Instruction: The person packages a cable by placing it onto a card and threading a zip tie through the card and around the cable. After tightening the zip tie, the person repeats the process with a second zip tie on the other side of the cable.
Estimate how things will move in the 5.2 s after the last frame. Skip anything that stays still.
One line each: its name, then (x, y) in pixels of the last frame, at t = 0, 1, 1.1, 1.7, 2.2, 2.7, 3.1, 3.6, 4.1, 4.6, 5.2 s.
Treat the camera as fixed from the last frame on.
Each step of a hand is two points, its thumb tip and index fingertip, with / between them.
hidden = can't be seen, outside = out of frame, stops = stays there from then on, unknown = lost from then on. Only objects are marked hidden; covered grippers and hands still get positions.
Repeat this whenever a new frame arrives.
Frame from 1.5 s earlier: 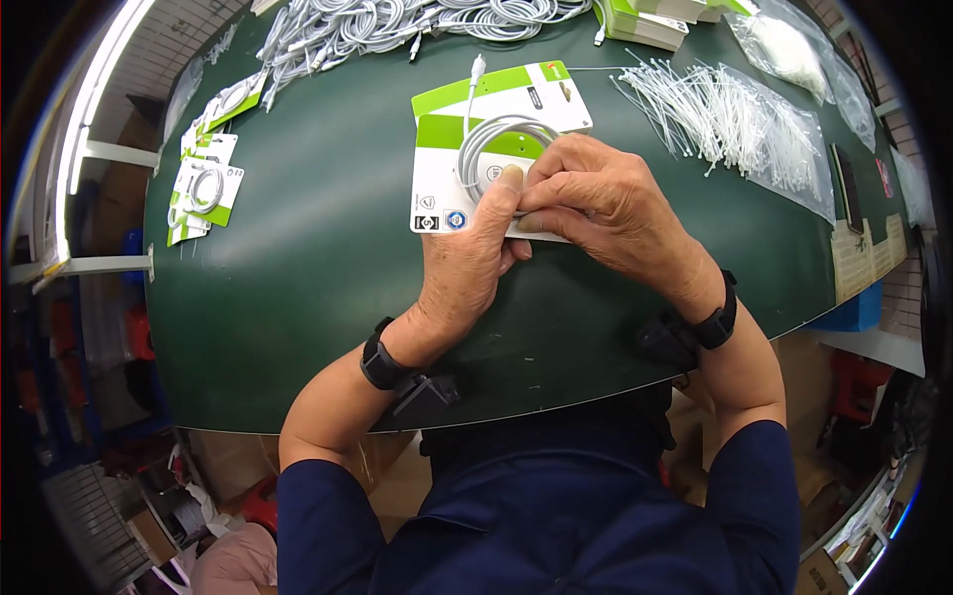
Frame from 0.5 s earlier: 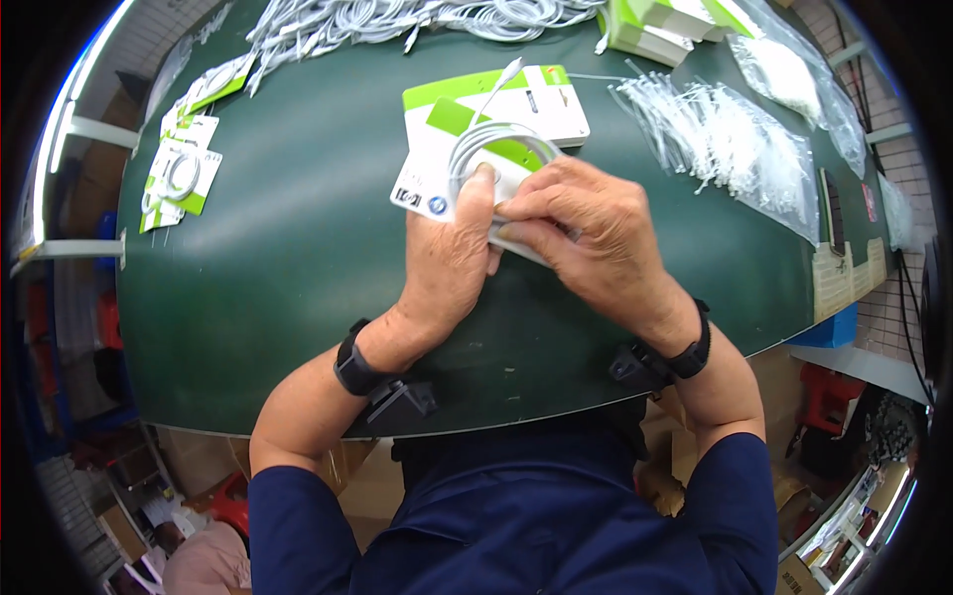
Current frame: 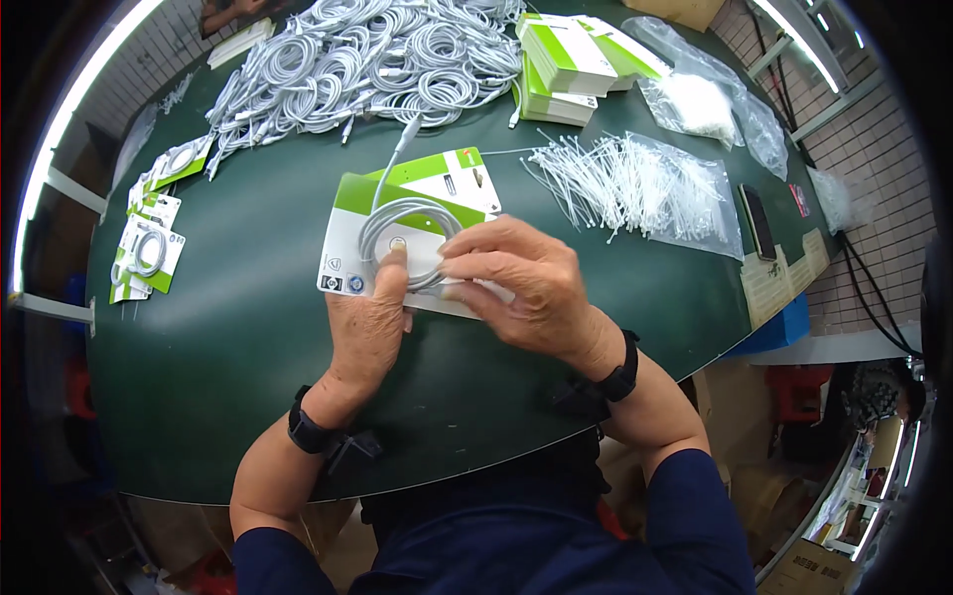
green and white packaging card: (412, 242) (417, 259) (428, 280) (490, 405) (499, 445) (491, 418) (489, 423) (497, 449) stops
coiled white USB cable: (410, 242) (407, 272) (424, 294) (581, 466) (591, 505) (580, 480) (580, 483) (587, 499) stops
white zip tie: hidden hidden hidden (525, 240) (536, 330) (473, 280) (473, 258) (497, 352) (499, 343) (491, 357) (497, 342)
left hand: (400, 248)/(394, 229) (399, 277)/(392, 264) (406, 299)/(399, 284) (459, 402)/(471, 374) (465, 431)/(485, 413) (463, 418)/(479, 399) (462, 417)/(480, 397) (464, 434)/(481, 413) stops
right hand: (458, 278)/(454, 262) (576, 179)/(574, 177) (577, 170)/(575, 167) (523, 236)/(517, 230) (491, 350)/(494, 350) (477, 311)/(481, 311) (480, 274)/(477, 279) (476, 372)/(478, 361) (474, 374)/(477, 356) (474, 382)/(474, 367) (472, 365)/(472, 351)

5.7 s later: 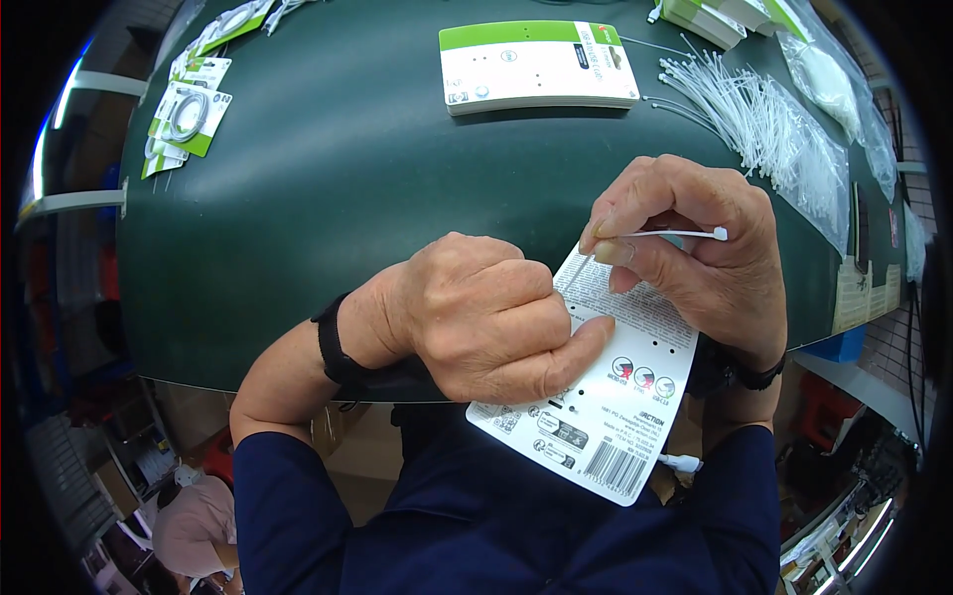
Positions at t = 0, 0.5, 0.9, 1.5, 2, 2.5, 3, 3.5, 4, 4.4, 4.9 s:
green and white packaging card: (588, 367) (590, 363) (588, 342) (572, 271) (565, 47) (589, 54) (588, 54) (592, 64) (604, 50) stops
coiled white USB cable: (679, 463) (678, 458) (677, 443) (604, 309) (543, 37) (582, 63) (595, 67) (606, 77) (616, 66) (607, 56) (607, 58)
white zip tie: (633, 235) (613, 290) (609, 244) (644, 201) (548, 133) (580, 153) (596, 156) (595, 144) (589, 174) (590, 185) (589, 185)
left hand: (560, 343)/(587, 324) (566, 333)/(589, 315) (563, 320)/(601, 301) (581, 267)/(596, 233) (535, 41)/(522, 31) (569, 58)/(557, 55) (577, 69)/(566, 61) (585, 71)/(578, 63) (586, 67)/(578, 47) (581, 55)/(568, 33) (581, 58)/(570, 34)
right hand: (599, 257)/(607, 238) (585, 292)/(591, 283) (588, 287)/(587, 270) (634, 167)/(635, 135) (595, 165)/(595, 154) (588, 167)/(587, 160) (595, 143)/(592, 133) (587, 142)/(599, 133) (590, 146)/(605, 149) (575, 158)/(603, 165) (565, 167)/(599, 168)

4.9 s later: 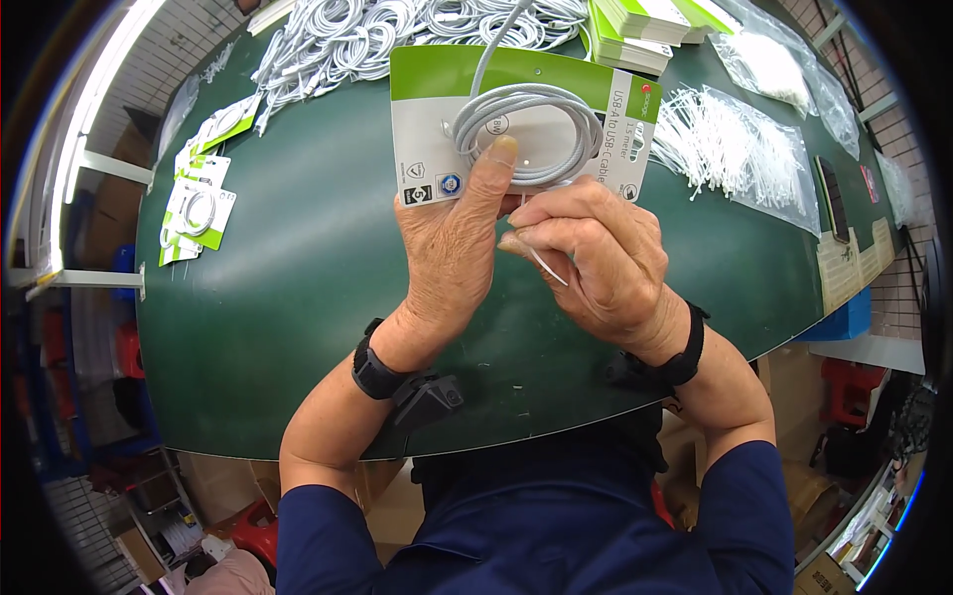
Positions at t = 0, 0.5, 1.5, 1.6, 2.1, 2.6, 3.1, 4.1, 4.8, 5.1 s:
green and white packaging card: (521, 126) (537, 135) (522, 124) (521, 124) (522, 124) (534, 137) (528, 137) (586, 182) stops
coiled white USB cable: (527, 134) (543, 140) (542, 138) (541, 137) (543, 139) (551, 150) (536, 150) (582, 196) (596, 193) (589, 191)
white zip tie: (530, 248) (555, 176) (548, 213) (547, 214) (545, 222) (541, 211) (530, 200) (562, 242) (585, 230) hidden
left hand: (503, 142)/(495, 119) (516, 151)/(512, 132) (521, 149)/(511, 125) (520, 148)/(509, 125) (523, 156)/(518, 135) (531, 171)/(528, 154) (516, 161)/(517, 144) (560, 196)/(558, 168) (575, 200)/(573, 169) (573, 206)/(568, 168)
right hand: (511, 237)/(532, 234) (537, 202)/(560, 195) (568, 221)/(549, 210) (569, 221)/(550, 212) (571, 203)/(556, 205) (557, 200)/(552, 193) (559, 188)/(552, 181) (630, 229)/(603, 196) (604, 235)/(584, 185) (575, 238)/(562, 178)

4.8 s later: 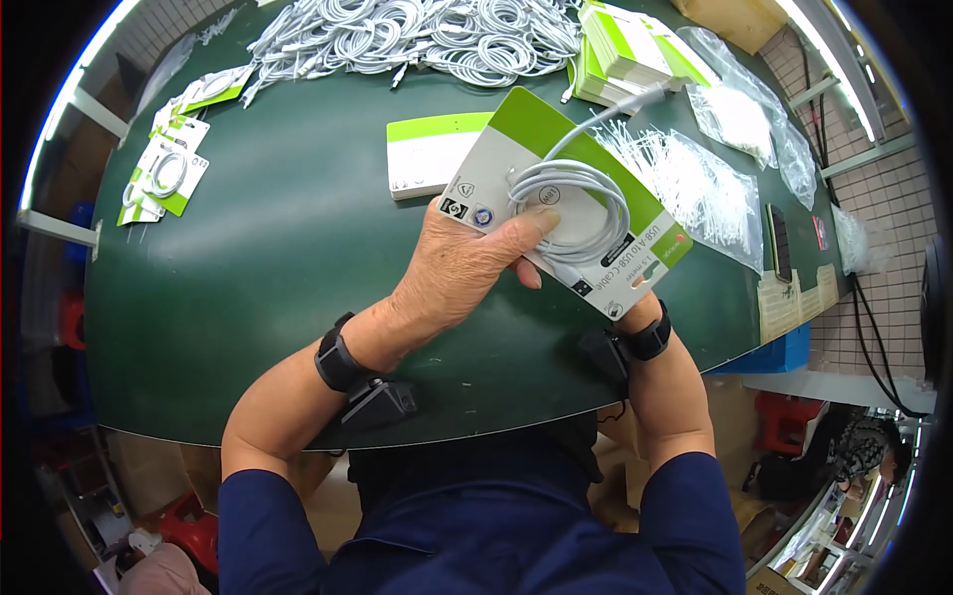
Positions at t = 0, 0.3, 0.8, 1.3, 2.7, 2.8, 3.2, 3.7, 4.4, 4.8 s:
green and white packaging card: (563, 201) (559, 204) (516, 232) (479, 204) (482, 239) (480, 240) (484, 245) (482, 247) (515, 262) (488, 253)
coiled white USB cable: (567, 211) (560, 209) (505, 243) (464, 216) (478, 250) (476, 250) (477, 255) (479, 256) (495, 273) (465, 264)
white zip tie: (545, 247) hidden hidden hidden (461, 211) (463, 209) (466, 212) (464, 214) (498, 230) (519, 237)
left hand: (550, 215)/(549, 189) (546, 220)/(543, 187) (491, 248)/(494, 212) (459, 226)/(447, 193) (447, 242)/(451, 231) (445, 249)/(445, 243) (449, 257)/(454, 239) (450, 255)/(459, 239) (459, 272)/(473, 260) (422, 242)/(435, 234)
right hand: (564, 253)/(549, 206) (535, 252)/(531, 197) (537, 198)/(536, 206) (536, 212)/(529, 182) (507, 243)/(504, 224) (507, 243)/(504, 224) (506, 247)/(510, 230) (503, 249)/(507, 231) (600, 198)/(606, 195) (551, 181)/(556, 179)

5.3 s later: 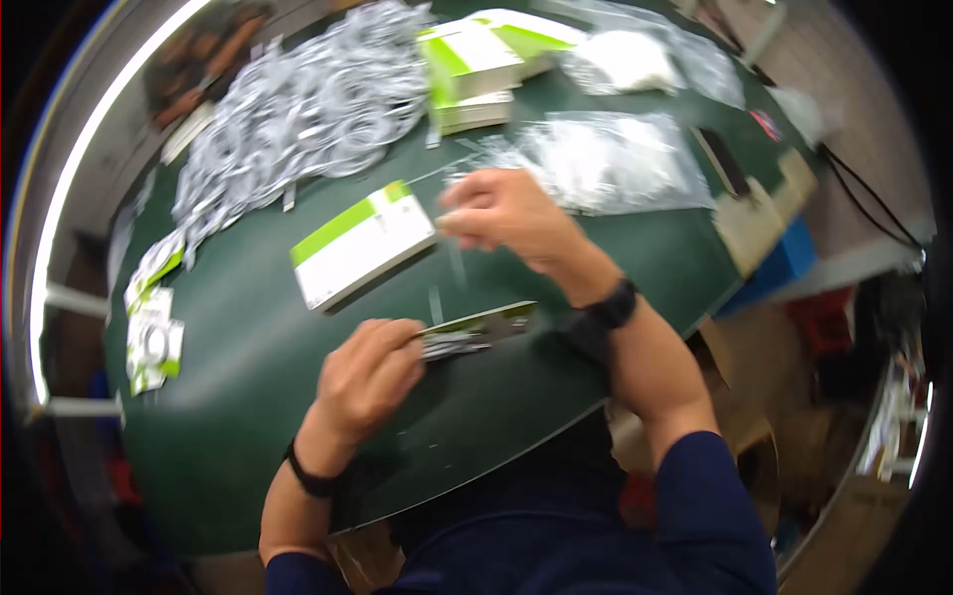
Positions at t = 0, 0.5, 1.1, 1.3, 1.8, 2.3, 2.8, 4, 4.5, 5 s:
green and white packaging card: (462, 330) (448, 340) (453, 330) (449, 333) (454, 332) (450, 333) (451, 333) (415, 343) (429, 346) (428, 349)
coiled white USB cable: (450, 347) (445, 348) (443, 342) (440, 342) (441, 342) (441, 344) (446, 342) (412, 344) (427, 348) (427, 350)
white zip tie: (435, 305) (417, 306) (415, 299) (415, 304) (420, 312) hidden hidden hidden hidden hidden
white zip tie: (454, 250) (444, 266) (431, 256) (426, 261) (425, 281) (433, 327) (449, 353) (380, 280) (393, 282) (390, 284)
left hand: (416, 354)/(417, 346) (420, 357)/(416, 345) (419, 352)/(415, 341) (415, 351)/(410, 345) (416, 347)/(413, 339) (413, 349)/(409, 348) (419, 353)/(415, 344) (392, 325)/(390, 313) (406, 332)/(407, 321) (404, 332)/(404, 321)
right hand: (444, 223)/(442, 217) (426, 247)/(437, 255) (417, 242)/(431, 254) (415, 248)/(426, 260) (411, 263)/(425, 272) (411, 288)/(421, 294) (417, 286)/(419, 296) (418, 313)/(411, 304) (405, 293)/(401, 281) (398, 308)/(405, 297)

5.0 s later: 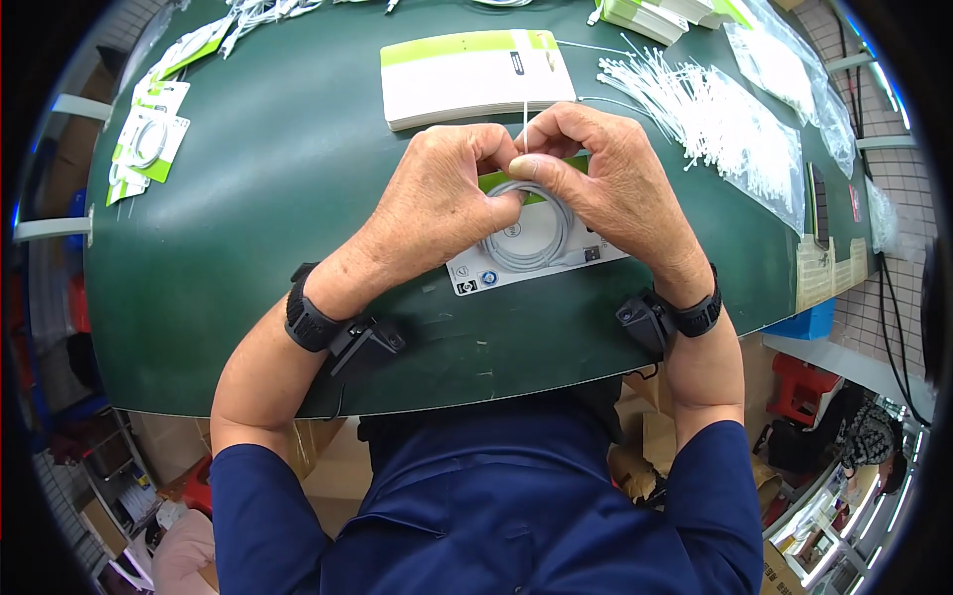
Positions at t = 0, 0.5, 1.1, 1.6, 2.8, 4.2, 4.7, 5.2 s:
green and white packaging card: (532, 225) (527, 228) (529, 230) (527, 225) (532, 196) (519, 190) (524, 195) (524, 196)
coiled white USB cable: (526, 226) (525, 220) (527, 224) (525, 220) (520, 198) stops
white zip tie: (526, 131) (535, 132) (540, 123) (539, 123) (548, 217) (544, 177) (553, 210) (529, 202)
left hand: (508, 194)/(511, 181) (505, 190)/(511, 180) (511, 194)/(517, 183) (509, 190)/(515, 179) (503, 159)/(520, 143) (492, 159)/(503, 143) (498, 166)/(507, 155) (491, 167)/(508, 156)
right hand: (525, 161)/(533, 154) (525, 145)/(540, 140) (532, 128)/(546, 128) (531, 140)/(522, 118) (558, 197)/(539, 181) (559, 208)/(515, 196) (558, 204)/(524, 180) (544, 205)/(535, 188)

